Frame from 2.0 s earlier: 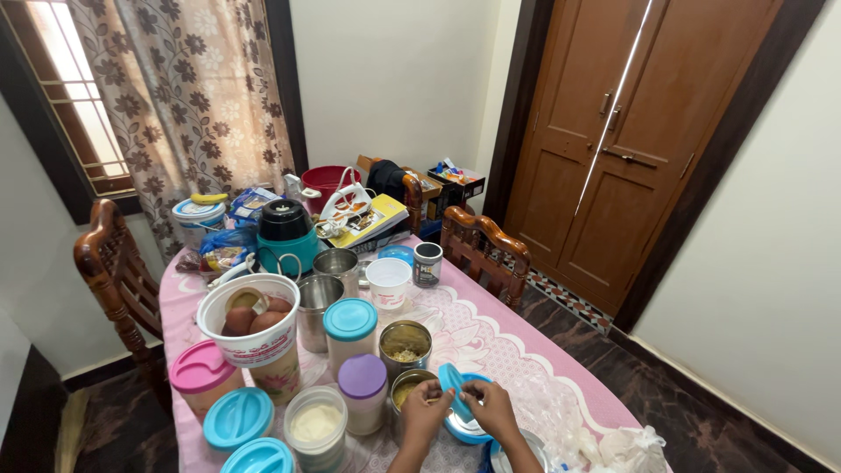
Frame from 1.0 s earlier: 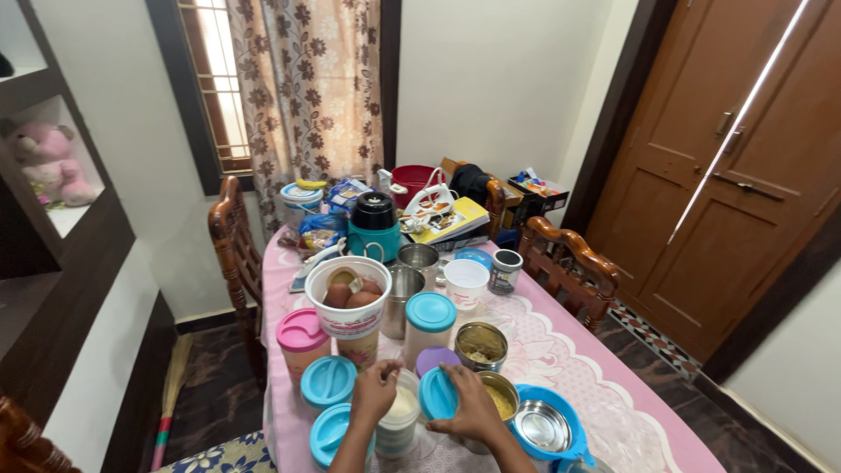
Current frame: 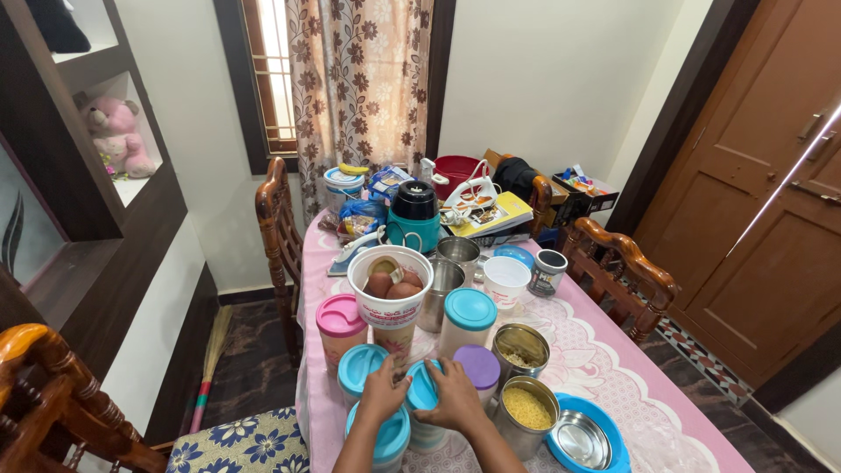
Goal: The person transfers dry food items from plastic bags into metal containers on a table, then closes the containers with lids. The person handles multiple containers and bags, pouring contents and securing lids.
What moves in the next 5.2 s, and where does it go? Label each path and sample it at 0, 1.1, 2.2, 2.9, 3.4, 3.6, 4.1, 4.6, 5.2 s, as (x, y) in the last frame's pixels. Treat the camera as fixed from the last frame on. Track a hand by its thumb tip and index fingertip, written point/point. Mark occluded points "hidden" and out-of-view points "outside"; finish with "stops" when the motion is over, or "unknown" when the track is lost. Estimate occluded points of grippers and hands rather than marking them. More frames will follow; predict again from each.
left hand: (409, 379)/(400, 356) (414, 383)/(401, 378) (420, 355)/(411, 363) (410, 377)/(399, 374) (412, 375)/(401, 371) (413, 371)/(401, 369) (411, 358)/(414, 357) (518, 393)/(517, 381) (579, 430)/(581, 417)
right hand: (418, 415)/(428, 359) (420, 425)/(429, 364) (452, 381)/(444, 397) (453, 385)/(446, 388) (453, 384)/(444, 386) (454, 384)/(449, 378) (452, 396)/(456, 385) (525, 416)/(525, 406) (584, 441)/(581, 435)

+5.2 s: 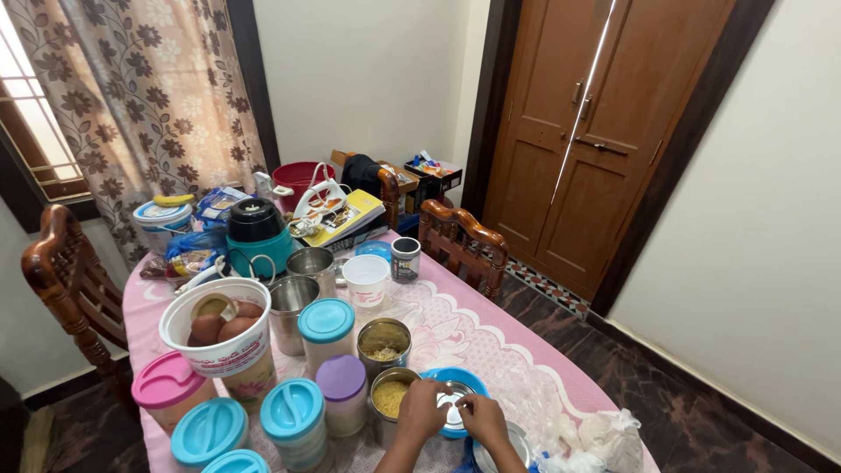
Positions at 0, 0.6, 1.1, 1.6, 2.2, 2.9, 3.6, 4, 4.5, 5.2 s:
round steel lid: (453, 406) (455, 398) (452, 400) (456, 389) (438, 394) (423, 387) (402, 393) stops
left hand: (449, 405)/(448, 392) (443, 398)/(448, 389) (437, 391)/(440, 383) (428, 377)/(422, 362) (417, 383)/(420, 379) (371, 408)/(369, 391) (377, 409)/(377, 390) (389, 392)/(383, 398) (388, 396)/(379, 396) (387, 389)/(378, 385)
right hand: (461, 410)/(459, 406) (447, 431)/(453, 423) (449, 431)/(454, 414) (481, 369)/(473, 373) (454, 383)/(456, 368) (411, 416)/(433, 360) (390, 420)/(404, 367) (387, 423)/(390, 360) (388, 427)/(387, 365) (395, 402)/(409, 358)

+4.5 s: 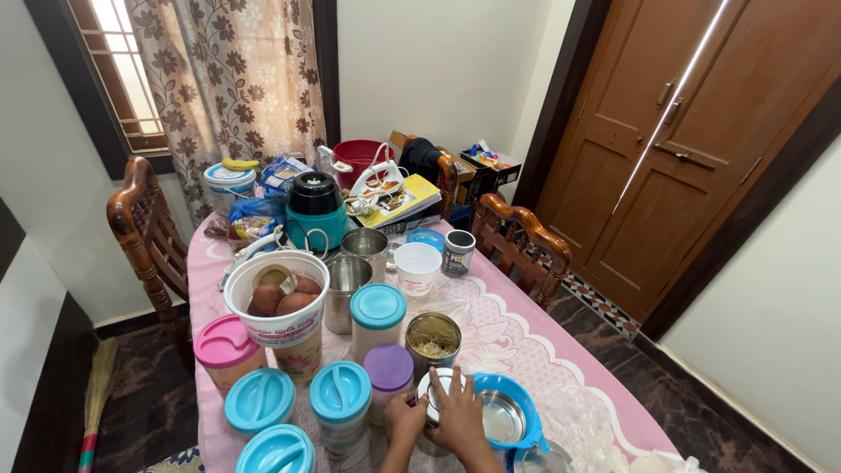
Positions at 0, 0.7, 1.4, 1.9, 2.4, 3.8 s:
round steel lid: (442, 393) (441, 390) (445, 393) (437, 405) (413, 427) (421, 354)
steel canister of yellow grains: (439, 418) (441, 416) (443, 417) (437, 429) (413, 452) (420, 388)
left hand: (427, 396)/(417, 394) (428, 389)/(417, 382) (429, 391)/(418, 387) (422, 398)/(414, 395) (394, 417)/(386, 412) (416, 400)/(382, 332)
right hand: (428, 432)/(433, 367) (437, 406)/(455, 362) (461, 372)/(462, 388) (453, 383)/(456, 398) (433, 405)/(442, 419) (420, 402)/(448, 345)

